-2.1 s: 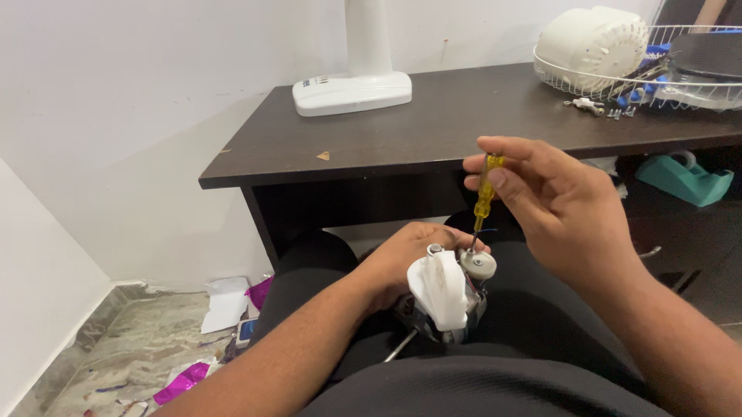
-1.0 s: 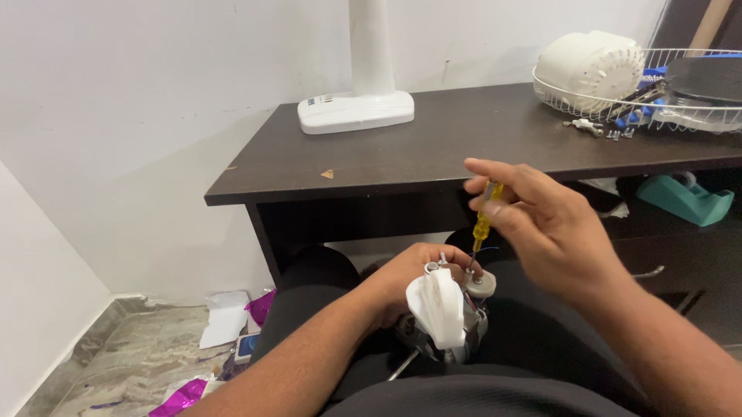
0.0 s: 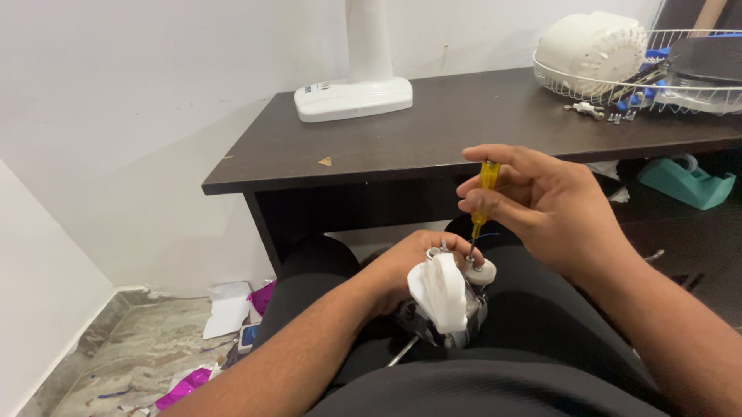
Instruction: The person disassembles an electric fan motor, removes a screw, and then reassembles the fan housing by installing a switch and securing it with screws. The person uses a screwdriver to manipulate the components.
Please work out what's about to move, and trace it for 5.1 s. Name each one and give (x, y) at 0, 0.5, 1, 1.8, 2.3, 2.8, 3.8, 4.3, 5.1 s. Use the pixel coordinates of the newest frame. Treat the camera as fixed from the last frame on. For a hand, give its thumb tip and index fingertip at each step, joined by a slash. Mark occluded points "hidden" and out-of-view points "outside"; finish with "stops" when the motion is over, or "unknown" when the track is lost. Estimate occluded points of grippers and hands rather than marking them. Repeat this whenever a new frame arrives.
yellow screwdriver: (481, 211) (478, 211) (481, 206) (554, 276) (549, 301) (544, 301) (588, 277) (487, 140) (472, 132)
metal fan motor with wires and white bracket: (446, 306) (447, 308) (447, 303) (479, 326) (485, 338) (468, 322) (415, 286) (411, 279) (417, 294)
left hand: (468, 266)/(481, 265) (468, 268)/(481, 267) (471, 267)/(480, 266) (506, 317)/(496, 277) (499, 317)/(489, 306) (507, 302)/(497, 287) (424, 232)/(442, 218) (385, 217)/(440, 194) (402, 216)/(457, 208)
right hand: (477, 199)/(470, 159) (474, 196)/(459, 170) (474, 196)/(470, 172) (573, 297)/(561, 272) (565, 320)/(557, 296) (565, 316)/(554, 309) (587, 291)/(587, 267) (507, 151)/(493, 135) (501, 199)/(462, 206)

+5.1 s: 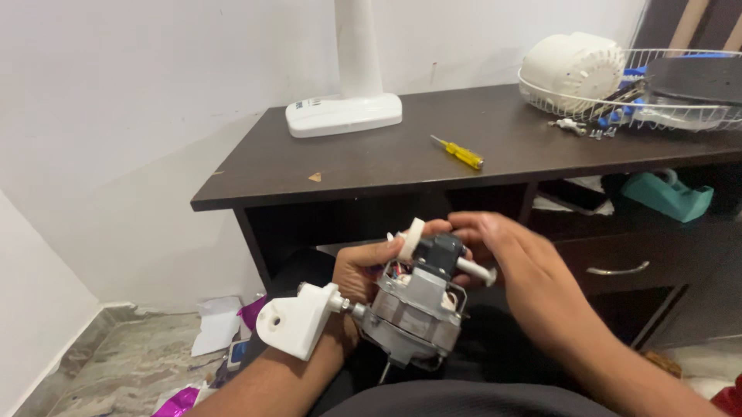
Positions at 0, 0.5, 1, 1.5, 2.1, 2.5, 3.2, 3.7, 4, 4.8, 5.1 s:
metal fan motor with wires and white bracket: (413, 313) (431, 323) (443, 320) (443, 322) (468, 298) (525, 258) (553, 248) (587, 252) (583, 250) (502, 252) (493, 240)
left hand: (397, 236)/(451, 226) (415, 221)/(453, 254) (408, 258)/(388, 282) (386, 272)/(372, 282) (413, 264)/(427, 265) (502, 217)/(502, 215) (508, 233)/(459, 202) (538, 287)/(511, 206) (541, 296)/(513, 207) (532, 312)/(465, 187) (533, 297)/(457, 179)
right hand: (493, 219)/(455, 224) (475, 248)/(438, 259) (497, 245)/(456, 279) (501, 245)/(465, 279) (522, 231)/(483, 278) (530, 266)/(521, 274) (527, 282)/(515, 291) (537, 289)/(523, 282) (535, 291)/(512, 287) (515, 271)/(490, 293) (559, 244)/(494, 298)

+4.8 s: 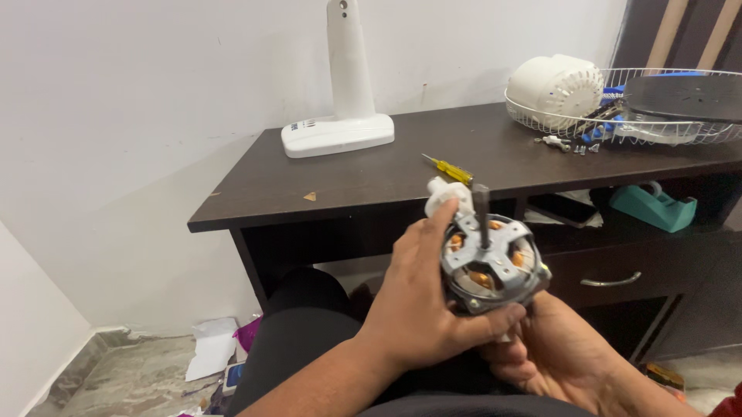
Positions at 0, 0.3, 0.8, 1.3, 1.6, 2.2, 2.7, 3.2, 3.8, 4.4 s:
metal fan motor with wires and white bracket: (489, 264) (480, 253) (509, 138) (468, 71) (465, 91) (456, 110) stops
white plastic fan base: (340, 131) (340, 131) (340, 131) (340, 131) (340, 131) (340, 131) (340, 131) (340, 138) (328, 173) (124, 80)
left hand: (515, 322)/(449, 202) (514, 308)/(440, 196) (497, 121)/(511, 97) (464, 27)/(460, 60) (475, 63)/(453, 85) (463, 69)/(429, 82) (332, 102)/(277, 72) (338, 149)/(298, 138) (333, 229)/(279, 170) (25, 111)/(89, 90)
right hand: (502, 282)/(479, 305) (542, 256)/(482, 309) (566, 247)/(457, 283) (579, 246)/(477, 288) (592, 254)/(485, 295) (577, 254)/(480, 291) (530, 244)/(450, 286) (523, 240)/(449, 273) (520, 250)/(452, 280) (525, 231)/(476, 258)

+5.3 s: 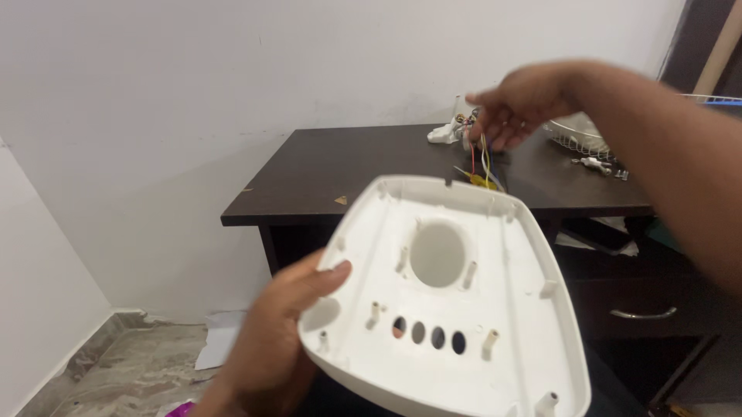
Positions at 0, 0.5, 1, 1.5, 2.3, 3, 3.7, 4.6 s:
white plastic fan base: (446, 299) (461, 314) (489, 308) (492, 304) (496, 301) (494, 302) (492, 302) (499, 316)
black switch with four blue buttons: (648, 149) (648, 149) (648, 149) (648, 149) (648, 149) (646, 150) (723, 86) (538, 281)
left hand: (335, 274)/(378, 256) (365, 294)/(393, 272) (405, 334)/(403, 282) (435, 336)/(432, 279) (400, 275)/(436, 283) (382, 265)/(433, 276) (379, 268)/(421, 289) (469, 256)/(452, 221)
right hand: (472, 98)/(480, 138) (450, 41)/(454, 55) (538, 222)/(538, 209) (551, 306)/(552, 272) (720, 189)/(731, 177) (672, 132)/(672, 129) (691, 108)/(686, 108) (580, 238)/(558, 245)

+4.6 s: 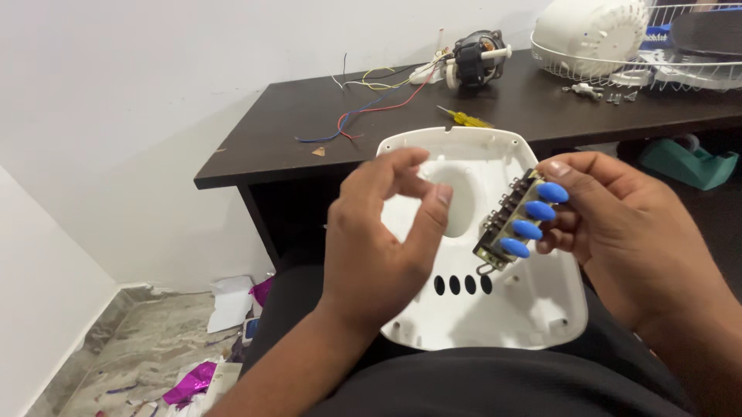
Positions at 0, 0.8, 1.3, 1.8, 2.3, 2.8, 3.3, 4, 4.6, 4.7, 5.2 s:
black switch with four blue buttons: (522, 218) (482, 230) (480, 251) (478, 285) (473, 293) (476, 293) (479, 294) (478, 288) (478, 284) (479, 283) (475, 287)
left hand: (441, 195)/(421, 158) (464, 255)/(458, 205) (457, 273)/(457, 237) (405, 238)/(393, 221) (425, 273)/(437, 268) (429, 292)/(433, 268) (429, 295)/(432, 274) (423, 292)/(437, 262) (423, 287)/(435, 249) (423, 285)/(435, 250) (423, 288)/(433, 257)
right hand: (565, 167)/(543, 178) (543, 233)/(526, 213) (513, 285)/(513, 241) (509, 315)/(507, 265) (502, 320)/(503, 276) (507, 327)/(508, 258) (509, 325)/(510, 285) (503, 318)/(509, 280) (515, 295)/(522, 251) (556, 259)/(570, 223) (637, 109)/(660, 84)

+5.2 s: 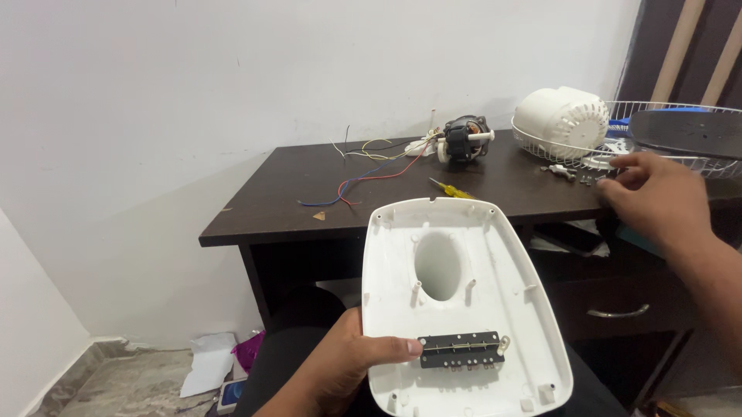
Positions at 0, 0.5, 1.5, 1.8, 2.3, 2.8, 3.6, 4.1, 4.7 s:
black switch with four blue buttons: (460, 350) (462, 350) (463, 353) (464, 357) (463, 354) (460, 361) (472, 362) stops
left hand: (413, 348)/(423, 316) (414, 349)/(423, 315) (417, 351)/(426, 322) (418, 351)/(429, 328) (414, 346)/(427, 326) (413, 359)/(430, 329) (410, 371)/(428, 345) (413, 367)/(426, 338) (411, 353)/(424, 336)
right hand: (603, 188)/(621, 167) (582, 189)/(590, 176) (580, 171)/(590, 172) (704, 110)/(686, 115) (564, 327)/(559, 320) (450, 322)/(450, 306) (448, 361)/(449, 348) (440, 365)/(434, 352) (437, 368)/(429, 354)

